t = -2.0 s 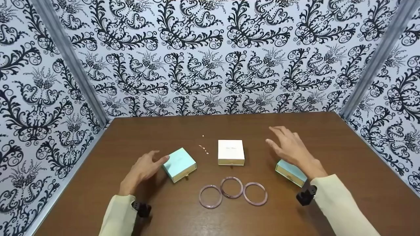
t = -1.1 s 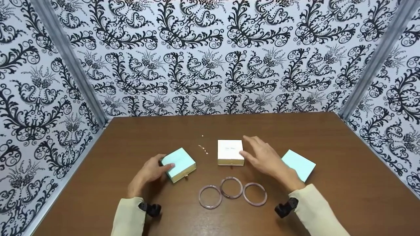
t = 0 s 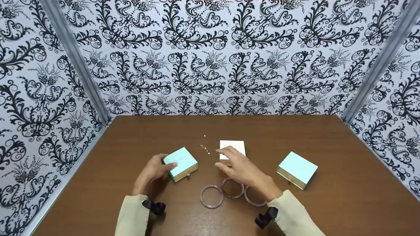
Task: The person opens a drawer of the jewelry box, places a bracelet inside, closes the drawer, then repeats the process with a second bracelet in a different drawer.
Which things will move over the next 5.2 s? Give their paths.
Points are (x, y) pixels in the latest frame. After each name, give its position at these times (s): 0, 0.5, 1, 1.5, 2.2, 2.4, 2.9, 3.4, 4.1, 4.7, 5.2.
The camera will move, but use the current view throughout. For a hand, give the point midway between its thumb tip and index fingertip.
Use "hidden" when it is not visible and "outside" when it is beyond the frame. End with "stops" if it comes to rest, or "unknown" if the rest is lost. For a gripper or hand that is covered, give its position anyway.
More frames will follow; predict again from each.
right hand: (217, 159) (206, 162) (197, 168) (191, 174) (187, 178) (187, 177) (188, 178) (188, 178) (190, 179) stops

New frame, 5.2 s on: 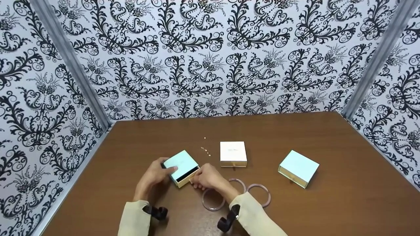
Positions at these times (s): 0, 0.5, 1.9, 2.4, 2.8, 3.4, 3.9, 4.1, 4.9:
right hand: (192, 184) (193, 185) (196, 188) (197, 188) (197, 188) (197, 189) stops

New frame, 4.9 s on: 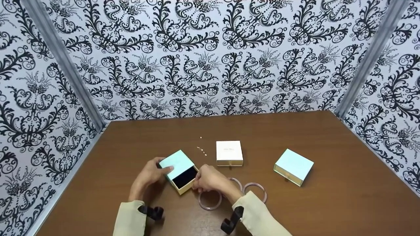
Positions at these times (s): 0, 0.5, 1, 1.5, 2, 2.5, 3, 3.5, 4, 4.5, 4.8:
right hand: (196, 191) (197, 192) (199, 194) (201, 195) (203, 197) (203, 189) (210, 189) (212, 192) stops

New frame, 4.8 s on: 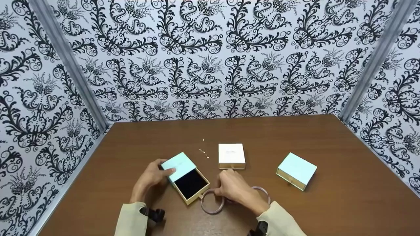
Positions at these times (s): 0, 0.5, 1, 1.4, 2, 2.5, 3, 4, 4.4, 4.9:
purple bangle bracelet: (212, 201) (212, 200) (208, 194) (201, 190) (194, 187) (192, 185) stops
right hand: (217, 194) (217, 192) (214, 187) (209, 183) (204, 182) (201, 181) (200, 181) (202, 180) (199, 180) (205, 185)

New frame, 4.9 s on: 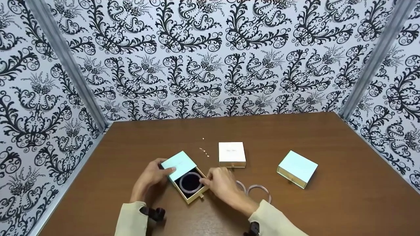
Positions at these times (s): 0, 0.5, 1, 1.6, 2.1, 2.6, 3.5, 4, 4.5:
right hand: (205, 184) (206, 196) (207, 196) (202, 198) (201, 200) (202, 199) (202, 196) stops

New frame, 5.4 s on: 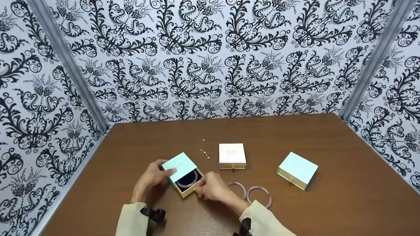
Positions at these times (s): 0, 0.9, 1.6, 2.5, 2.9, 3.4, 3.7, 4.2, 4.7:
right hand: (200, 194) (197, 193) (197, 192) (197, 192) (196, 190) (195, 190) stops

